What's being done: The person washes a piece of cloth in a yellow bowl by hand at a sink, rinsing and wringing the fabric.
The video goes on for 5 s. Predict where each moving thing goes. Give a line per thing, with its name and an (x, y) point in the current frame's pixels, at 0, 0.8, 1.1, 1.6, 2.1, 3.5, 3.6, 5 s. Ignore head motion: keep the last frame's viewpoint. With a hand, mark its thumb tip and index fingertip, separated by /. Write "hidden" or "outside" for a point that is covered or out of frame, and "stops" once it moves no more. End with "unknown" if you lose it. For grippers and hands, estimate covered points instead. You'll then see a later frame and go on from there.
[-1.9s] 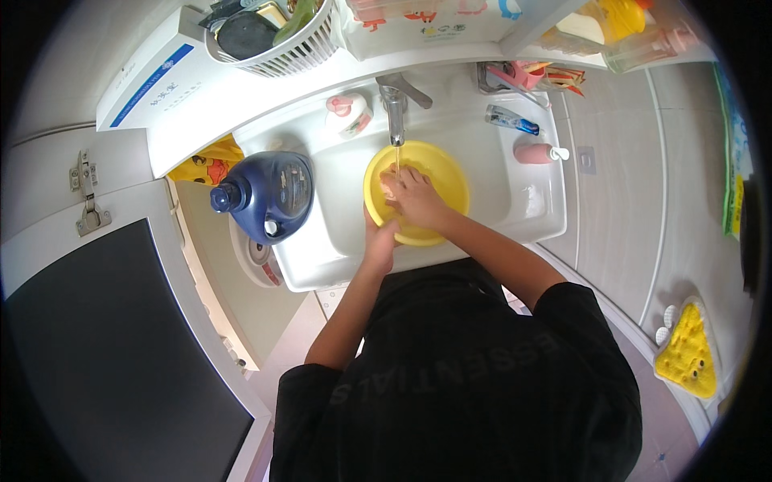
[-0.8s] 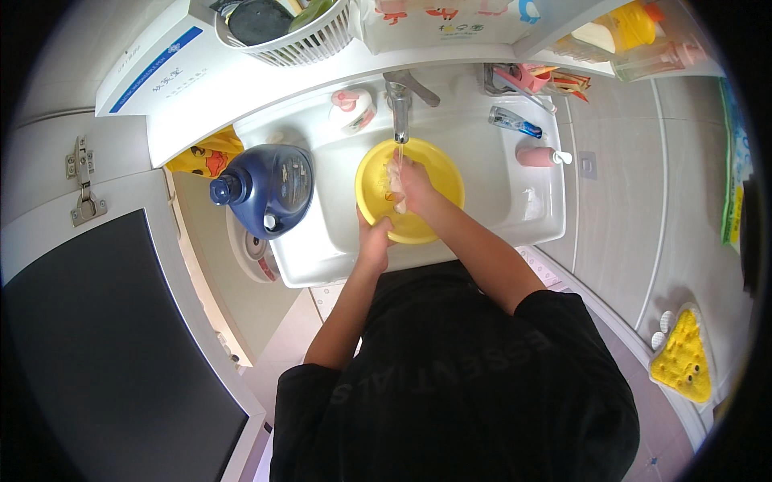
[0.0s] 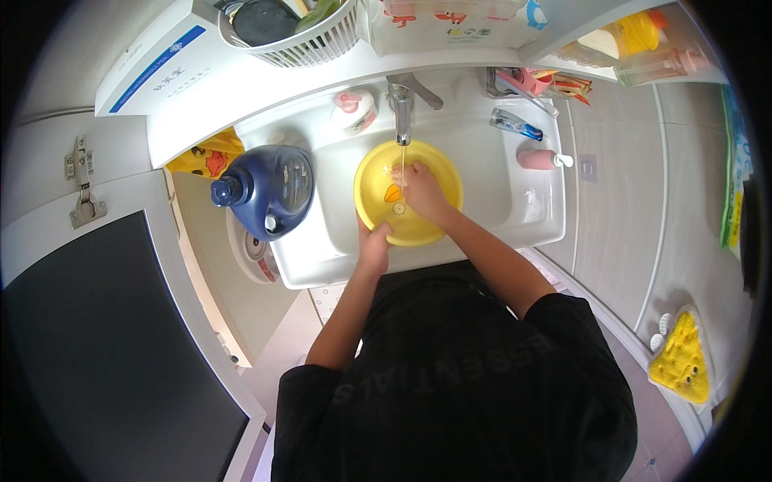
yellow plastic bowl with duck face: (408, 193) (404, 192) (401, 193) (404, 194) (398, 198) (499, 168) (500, 167) (445, 197)
pale pink cloth: (399, 178) (397, 188) (401, 183) (401, 180) (512, 152) (512, 152) (512, 152) (451, 174)
left hand: (389, 229)/(374, 200) (382, 230)/(373, 201) (384, 229)/(368, 201) (387, 230)/(380, 203) (379, 234)/(373, 205) (459, 186)/(460, 155) (460, 185)/(460, 153) (410, 225)/(410, 192)
right hand: (402, 189)/(397, 170) (406, 152)/(398, 164) (401, 155)/(400, 170) (414, 186)/(404, 169) (445, 149)/(441, 109) (561, 157)/(560, 157) (560, 157)/(559, 157) (474, 200)/(462, 185)

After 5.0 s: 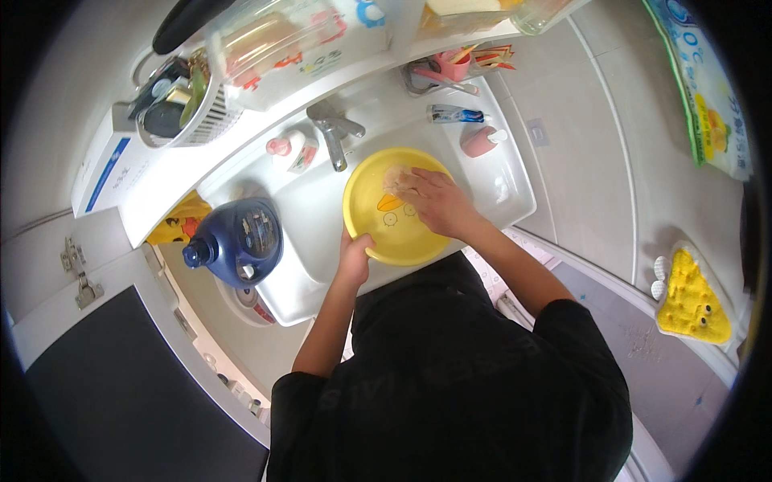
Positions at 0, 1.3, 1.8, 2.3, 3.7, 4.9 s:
yellow plastic bowl with duck face: (399, 206) (353, 225) (353, 225) (361, 225) (342, 223) (323, 232)
pale pink cloth: (399, 182) (373, 216) (365, 201) (349, 224) (386, 187) hidden
left hand: (371, 242)/(366, 211) (341, 258)/(335, 233) (340, 257)/(335, 233) (347, 256)/(343, 233) (334, 258)/(322, 235) (337, 274)/(296, 246)
right hand: (424, 202)/(407, 191) (387, 232)/(368, 214) (362, 214)/(347, 203) (351, 243)/(332, 227) (380, 194)/(370, 185) (357, 193)/(347, 199)

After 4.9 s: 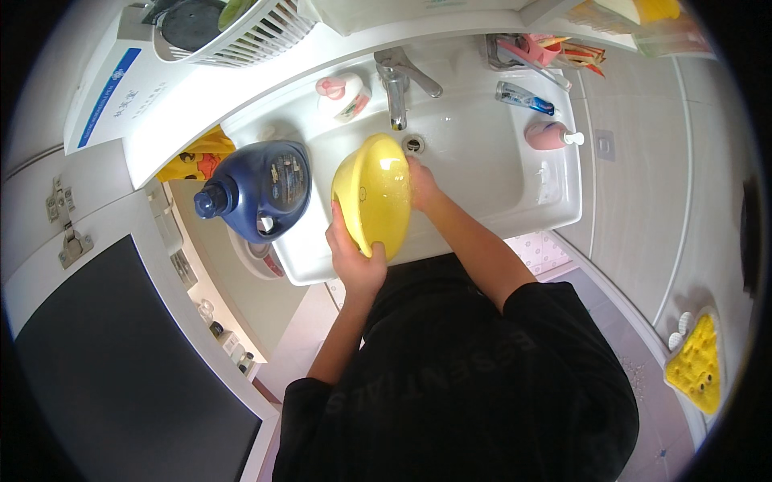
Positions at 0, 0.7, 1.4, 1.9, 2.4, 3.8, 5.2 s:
yellow plastic bowl with duck face: (373, 195) (393, 205) (426, 201) (537, 209) (551, 201) stops
pale pink cloth: hidden hidden (525, 188) (596, 192) (565, 190) (397, 184) (407, 169)
left hand: (372, 243)/(333, 203) (394, 248)/(378, 215) (385, 223)/(378, 202) (495, 211)/(492, 191) (510, 201)/(501, 183) (368, 174)/(377, 165) (369, 178)/(371, 173)
right hand: (405, 155)/(392, 159) (400, 158)/(388, 156) (519, 182)/(516, 176) (588, 192)/(593, 178) (563, 197)/(570, 175) (427, 153)/(416, 157) (446, 170)/(447, 159)

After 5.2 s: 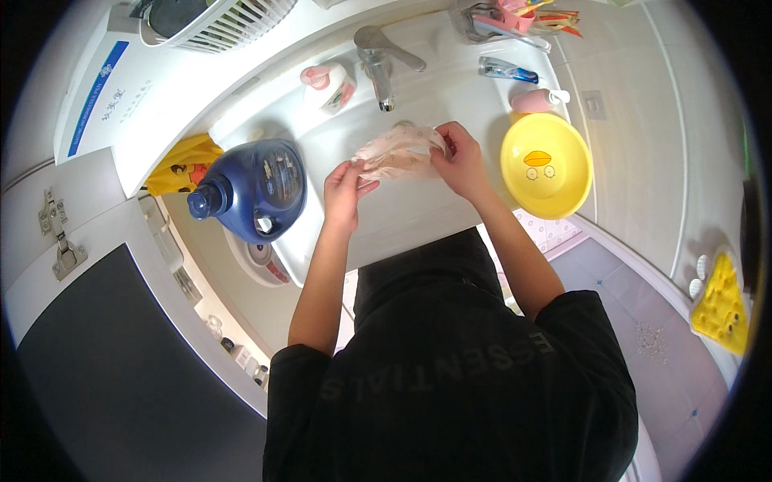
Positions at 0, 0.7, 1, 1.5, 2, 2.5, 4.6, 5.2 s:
pale pink cloth: (399, 153) (387, 175) (397, 177) (385, 171) (401, 178) (394, 165) (393, 175) (397, 156)
left hand: (362, 167)/(364, 163) (366, 176)/(375, 150) (376, 177)/(370, 151) (360, 159)/(364, 142) (350, 164)/(356, 164) (357, 163)/(380, 156) (359, 177)/(357, 167) (377, 153)/(384, 154)
right hand: (439, 148)/(438, 136) (403, 173)/(395, 160) (420, 168)/(408, 148) (410, 192)/(400, 152) (441, 182)/(439, 166) (433, 184)/(426, 165) (423, 166)/(426, 157) (396, 190)/(388, 178)

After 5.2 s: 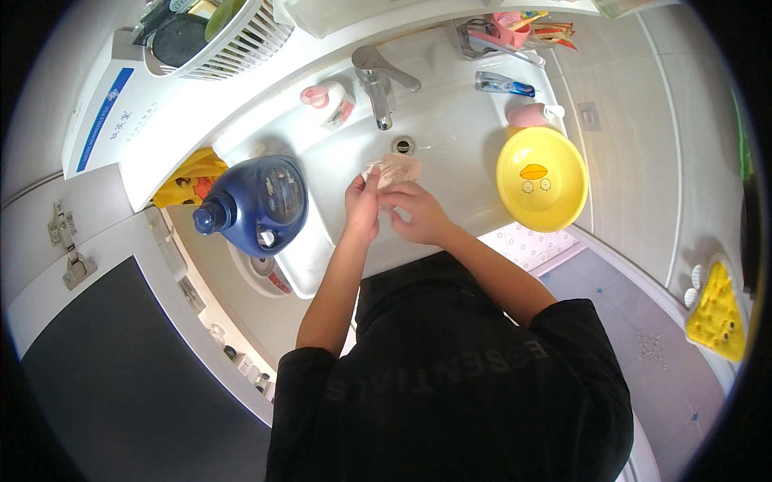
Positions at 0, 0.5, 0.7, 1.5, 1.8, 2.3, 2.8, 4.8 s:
pale pink cloth: (394, 172) (384, 173) (388, 173) (411, 193) (420, 201) (390, 201) hidden (395, 188)
left hand: (375, 169)/(382, 169) (346, 166)/(355, 166) (344, 167)/(355, 167) (406, 171)/(397, 175) (415, 184)/(409, 184) (387, 164)/(382, 174) (406, 170)/(399, 180) (381, 158)/(383, 176)
right hand: (394, 206)/(386, 194) (424, 151)/(412, 152) (434, 154)/(422, 156) (396, 154)/(385, 162) (400, 164)/(390, 172) (385, 179)/(379, 185) (399, 164)/(391, 176) (396, 188)/(395, 192)

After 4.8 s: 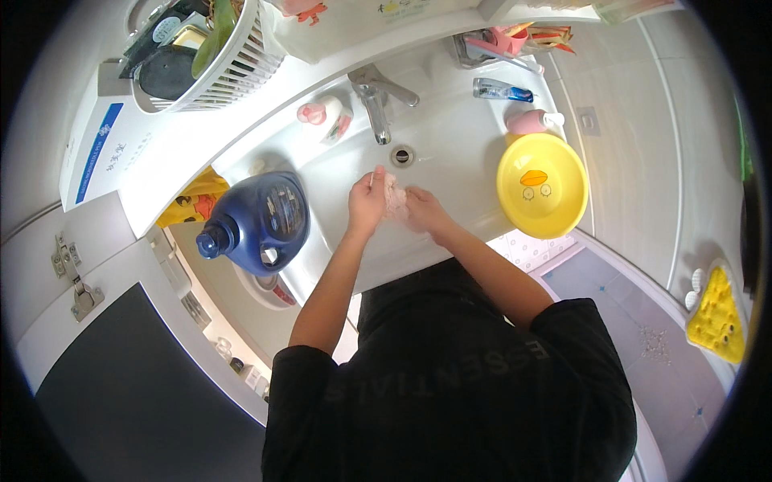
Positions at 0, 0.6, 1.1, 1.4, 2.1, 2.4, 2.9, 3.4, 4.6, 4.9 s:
pale pink cloth: (396, 200) (404, 193) (401, 200) (400, 203) (396, 214) (399, 217) (398, 216) (397, 215) hidden hidden
left hand: (381, 171)/(383, 189) (386, 176)/(389, 190) (401, 175)/(394, 195) (407, 184)/(399, 201) (392, 178)/(389, 193) (395, 179)/(391, 197) (405, 188)/(400, 207) (390, 178)/(385, 198) (413, 184)/(408, 200) (423, 190)/(415, 206)
right hand: (397, 201)/(396, 204) (405, 177)/(406, 176) (399, 167)/(393, 184) (398, 176)/(389, 191) (398, 176)/(389, 195) (397, 178)/(394, 200) (394, 177)/(394, 197) (394, 177)/(394, 198) (405, 171)/(401, 193) (408, 173)/(403, 192)

